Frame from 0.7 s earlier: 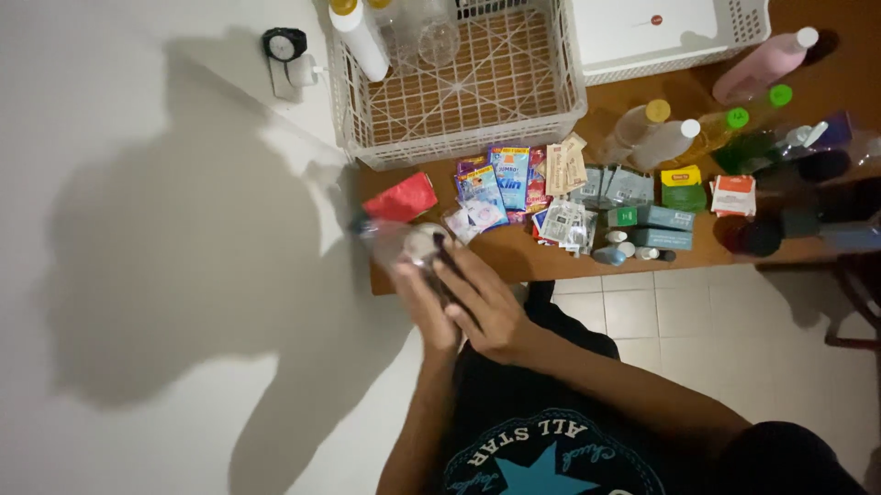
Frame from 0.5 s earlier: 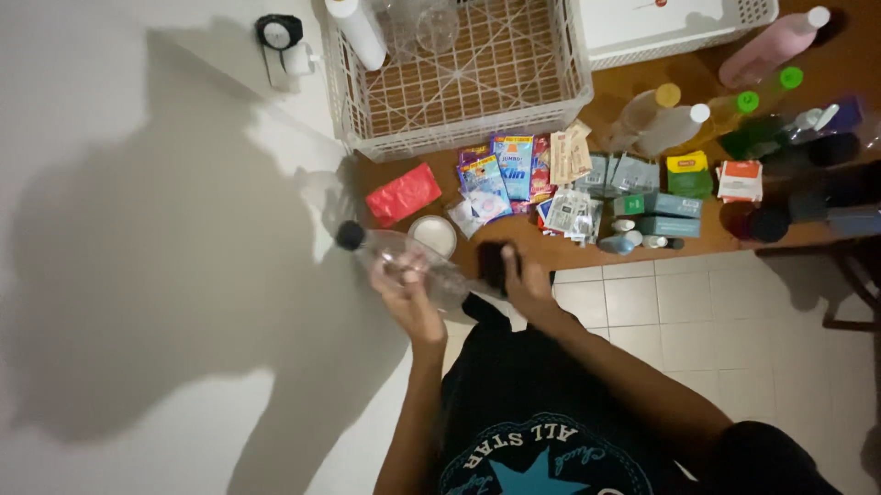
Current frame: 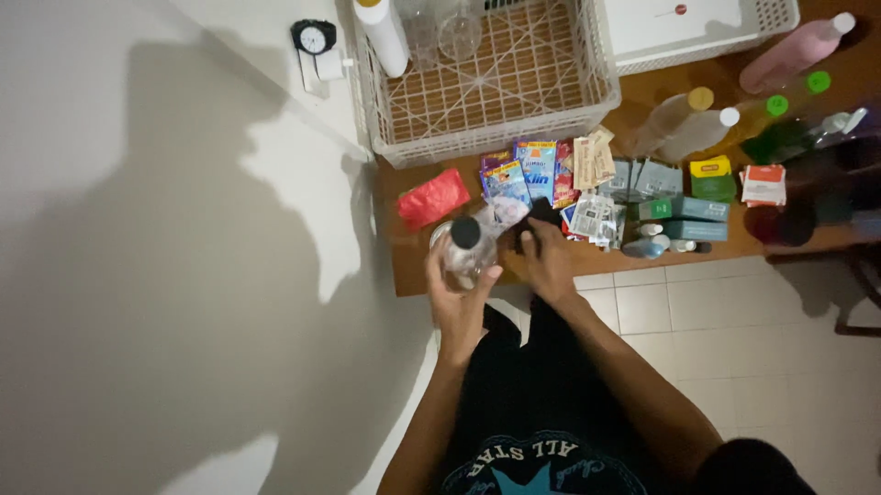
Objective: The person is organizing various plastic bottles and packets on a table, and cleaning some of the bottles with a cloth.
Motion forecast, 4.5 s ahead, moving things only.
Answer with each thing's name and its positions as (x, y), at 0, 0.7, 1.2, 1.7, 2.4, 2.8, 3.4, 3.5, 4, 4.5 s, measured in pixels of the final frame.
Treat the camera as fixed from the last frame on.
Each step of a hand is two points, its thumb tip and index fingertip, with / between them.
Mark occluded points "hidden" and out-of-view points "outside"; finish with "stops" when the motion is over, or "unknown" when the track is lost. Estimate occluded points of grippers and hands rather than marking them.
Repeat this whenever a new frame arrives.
clear bottle with black cap: (464, 256) (530, 26) outside outside stops
pink bottle with white cap: (791, 56) (791, 56) (791, 56) (791, 56) (791, 56) (791, 56) (761, 60) (763, 56) outside (492, 238)
left hand: (494, 270)/(447, 238) (535, 87)/(492, 47) (476, 45)/(491, 44) (467, 37)/(481, 27) (568, 32)/(577, 26) (703, 71)/(700, 52) (754, 56)/(745, 39) (755, 50)/(746, 35) (694, 70)/(689, 11) (534, 257)/(488, 216)
right hand: (522, 239)/(533, 219) (530, 17)/outside outside (496, 6)/outside (603, 78)/(617, 52) (792, 48)/(810, 30) (771, 63)/(782, 42) (775, 58)/(784, 37) (838, 3)/outside (536, 206)/(548, 175)

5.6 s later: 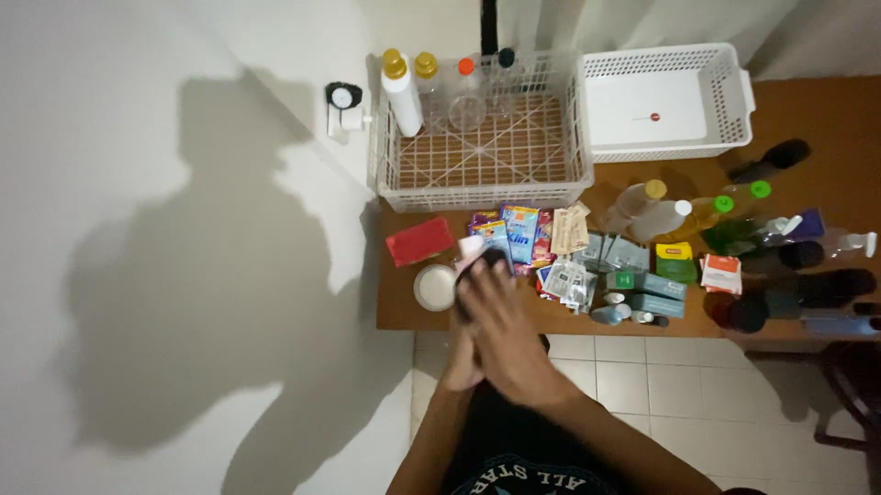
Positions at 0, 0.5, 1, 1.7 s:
black cloth: (483, 272) (490, 267) (506, 263) (484, 263)
pink bottle with white cap: (472, 292) (490, 321) (497, 348) (482, 331)
left hand: (472, 301)/(484, 273) (448, 299)/(492, 277) (500, 321)/(490, 289) (468, 308)/(488, 291)
right hand: (479, 327)/(473, 282) (489, 319)/(476, 275) (514, 271)/(505, 244) (493, 294)/(484, 262)

